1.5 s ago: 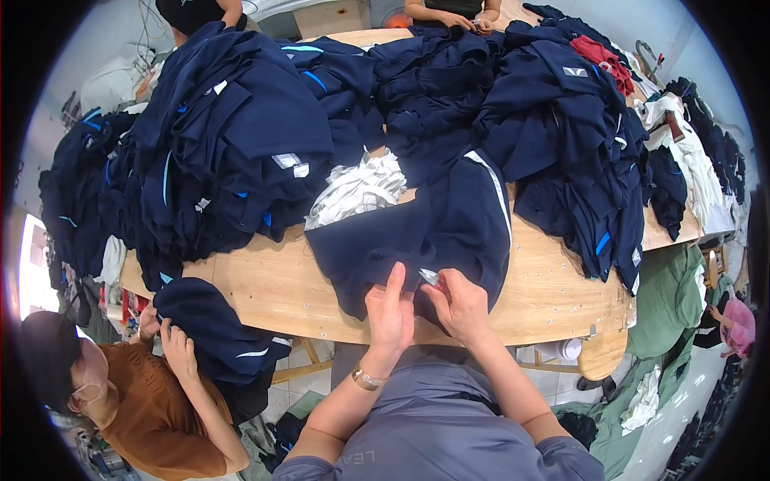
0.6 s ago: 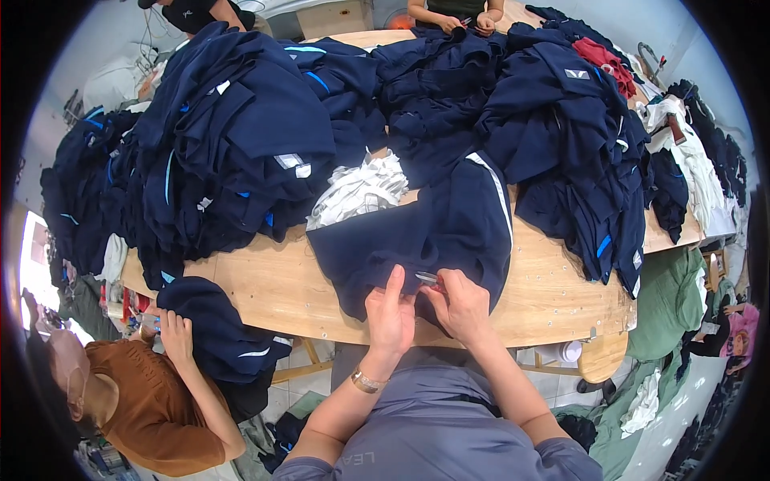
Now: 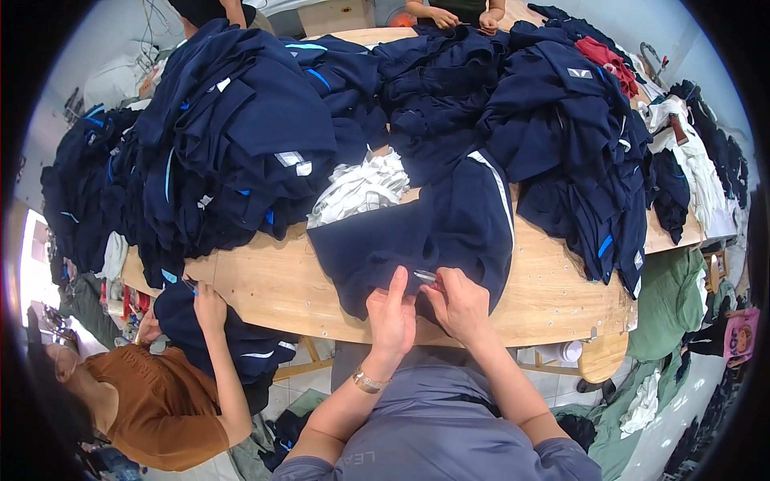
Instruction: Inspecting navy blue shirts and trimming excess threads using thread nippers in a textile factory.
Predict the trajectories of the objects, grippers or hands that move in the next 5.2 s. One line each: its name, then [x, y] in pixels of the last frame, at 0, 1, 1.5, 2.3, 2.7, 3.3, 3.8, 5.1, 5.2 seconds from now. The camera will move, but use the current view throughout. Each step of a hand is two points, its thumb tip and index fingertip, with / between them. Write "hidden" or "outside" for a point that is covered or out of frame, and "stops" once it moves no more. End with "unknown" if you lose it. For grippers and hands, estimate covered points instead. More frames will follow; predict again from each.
navy garment with white stripe: [430, 242] [424, 245] [400, 241] [386, 243] [382, 247] [381, 246] [396, 236] [422, 236] [423, 235]
red-handled thread nippers: [428, 278] [428, 275] [441, 276] [452, 244] [456, 248] [454, 242] [450, 265] [433, 267] [442, 261]
left hand: [396, 271]/[404, 268] [396, 272]/[405, 270] [396, 263]/[416, 281] [425, 233]/[428, 242] [424, 235]/[427, 248] [427, 233]/[438, 243] [417, 242]/[427, 255] [384, 268]/[398, 267] [383, 265]/[399, 263]
right hand: [424, 287]/[438, 279] [423, 285]/[437, 275] [421, 274]/[423, 254] [430, 234]/[434, 230] [434, 232]/[441, 231] [434, 230]/[443, 226] [433, 252]/[438, 255] [417, 278]/[438, 273] [425, 274]/[439, 268]

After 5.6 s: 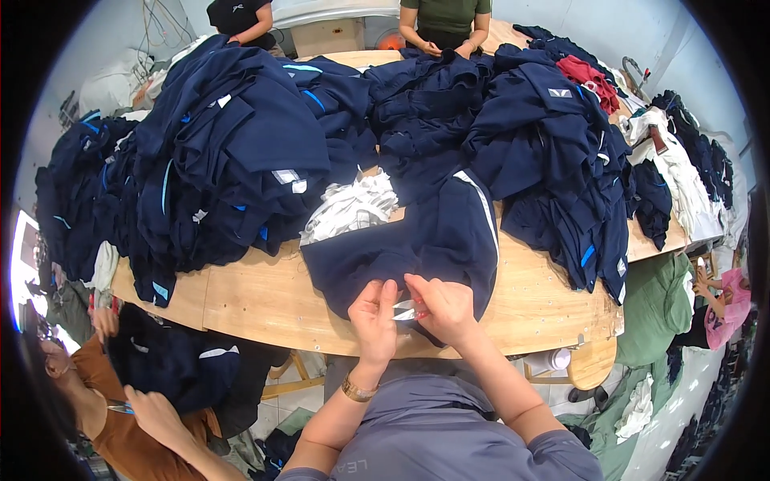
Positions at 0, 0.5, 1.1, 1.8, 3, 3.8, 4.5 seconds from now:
red-handled thread nippers: [408, 311] [437, 311] [437, 315] [432, 304] [443, 304] [434, 292] [442, 279]
left hand: [391, 284]/[398, 293] [393, 276]/[401, 283] [394, 278]/[399, 277] [405, 286]/[403, 283] [401, 284]/[398, 276] [418, 284]/[420, 280] [418, 258]/[424, 269]
right hand: [418, 298]/[412, 277] [424, 294]/[427, 277] [419, 298]/[422, 292] [420, 298]/[425, 278] [422, 286]/[427, 281] [425, 284]/[428, 277] [431, 271]/[433, 267]

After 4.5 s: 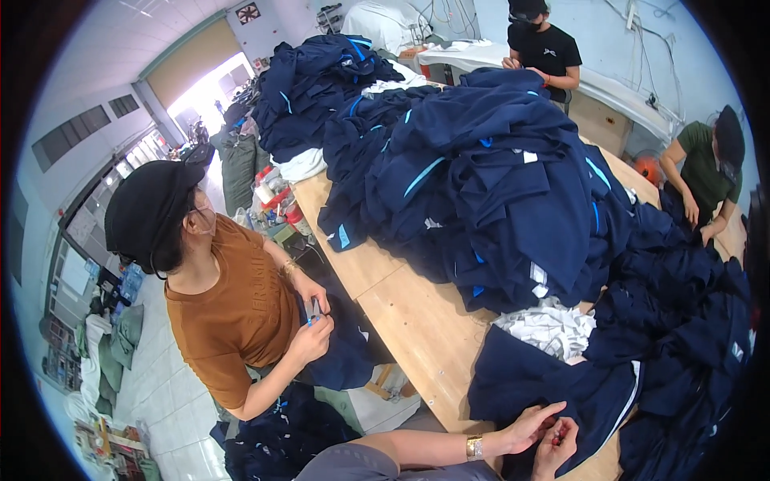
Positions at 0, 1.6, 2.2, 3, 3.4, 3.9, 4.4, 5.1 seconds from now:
navy garment with white stripe: [559, 391] [564, 385] [566, 383] [566, 377] [563, 382] [575, 401] [568, 406] [570, 405]
red-handled thread nippers: [557, 435] [566, 428] [567, 425] [579, 426] [572, 434] [563, 444] [559, 436] [561, 455]
left hand: [559, 408]/[555, 418] [569, 398]/[569, 406] [571, 397]/[571, 405] [582, 388]/[582, 394] [574, 392]/[577, 396] [549, 397]/[554, 405] [526, 406]/[540, 409] [535, 413]/[538, 422]
right hand: [557, 423]/[561, 422] [564, 416]/[569, 408] [568, 415]/[576, 406] [581, 412]/[585, 405] [580, 416]/[588, 410] [555, 429]/[557, 428] [544, 426]/[538, 429] [544, 437]/[542, 438]

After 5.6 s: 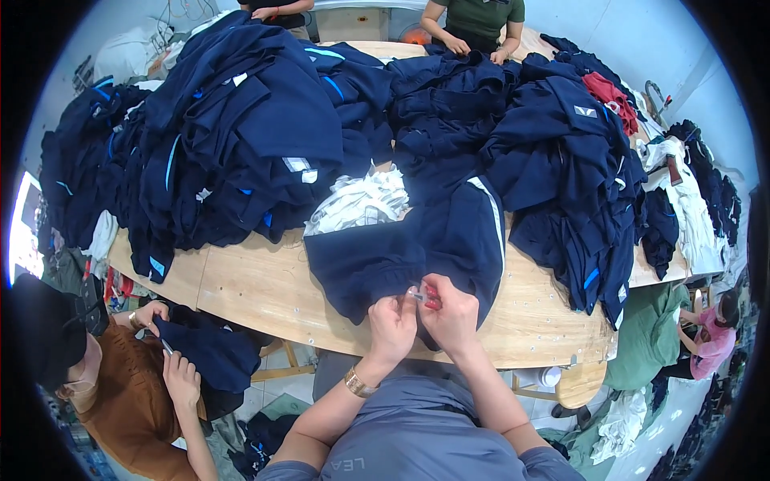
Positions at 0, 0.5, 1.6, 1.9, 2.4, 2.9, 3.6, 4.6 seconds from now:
red-handled thread nippers: [423, 297] [451, 305] [428, 292] [424, 293] [455, 278] [447, 304] [413, 308] [447, 277]
left hand: [413, 289]/[410, 306] [394, 278]/[407, 271] [395, 281]/[399, 278] [397, 283]/[399, 284] [398, 283]/[402, 280] [388, 276]/[392, 265] [397, 279]/[401, 276] [392, 276]/[389, 263]
right hand: [425, 289]/[430, 280] [427, 289]/[430, 273] [421, 301]/[436, 295] [418, 302]/[434, 295] [435, 289]/[445, 285] [426, 293]/[422, 283] [423, 294]/[421, 284] [421, 270]/[425, 263]

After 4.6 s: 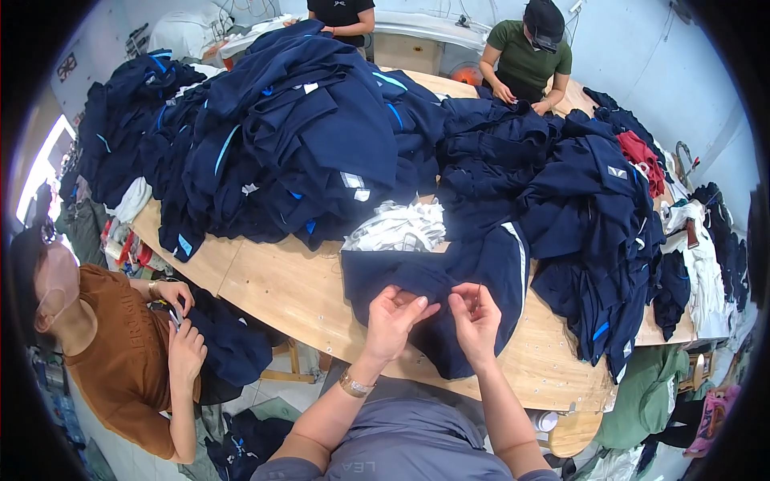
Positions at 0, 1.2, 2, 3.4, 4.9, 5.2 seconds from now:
navy garment with white stripe: [444, 283] [443, 281] [442, 278] [471, 298] [442, 288] [444, 282]
red-handled thread nippers: [472, 308] [442, 302] [465, 310] [486, 304] [471, 311] [476, 306]
left hand: [423, 299]/[421, 287] [424, 300]/[421, 288] [433, 306]/[431, 296] [208, 444]/[321, 202] unknown
right hand: [449, 298]/[454, 293] [440, 311]/[450, 304] [439, 313]/[465, 302] [474, 314]/[482, 302] [458, 320]/[470, 309] [461, 314]/[474, 306]

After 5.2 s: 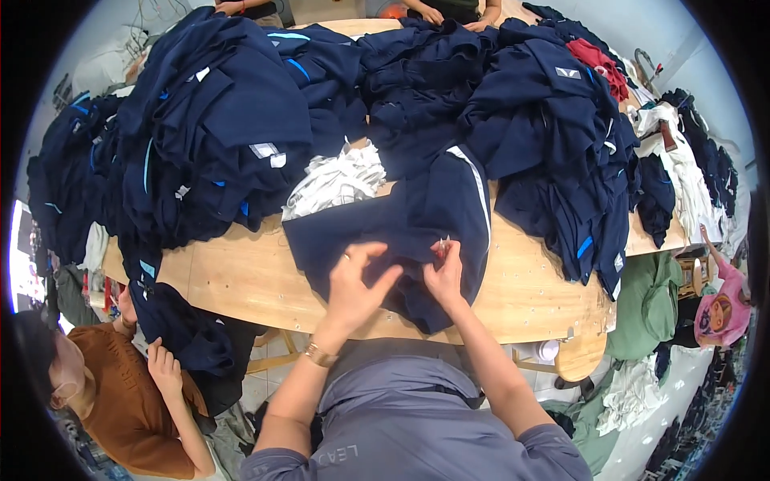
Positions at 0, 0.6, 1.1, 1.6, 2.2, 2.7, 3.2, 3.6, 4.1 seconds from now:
navy garment with white stripe: [402, 228] [398, 246] [382, 258] [413, 246] [414, 235] [410, 233] [412, 238] [410, 237] [418, 237]
red-handled thread nippers: [443, 247] [449, 249] [435, 269] [477, 241] [468, 236] [462, 239] [465, 242] stops
left hand: [395, 272]/[385, 249] [347, 239]/[353, 252] [364, 273]/[399, 289] [250, 285]/[207, 254] [357, 302]/[341, 257] [393, 332]/[390, 284] [393, 343]/[393, 288] [395, 344]/[395, 291] [223, 367]/[149, 310]
right hand: [428, 259]/[440, 247] [423, 280]/[442, 262] [410, 294]/[420, 262] [451, 246]/[465, 240] [446, 245]/[460, 239] stops

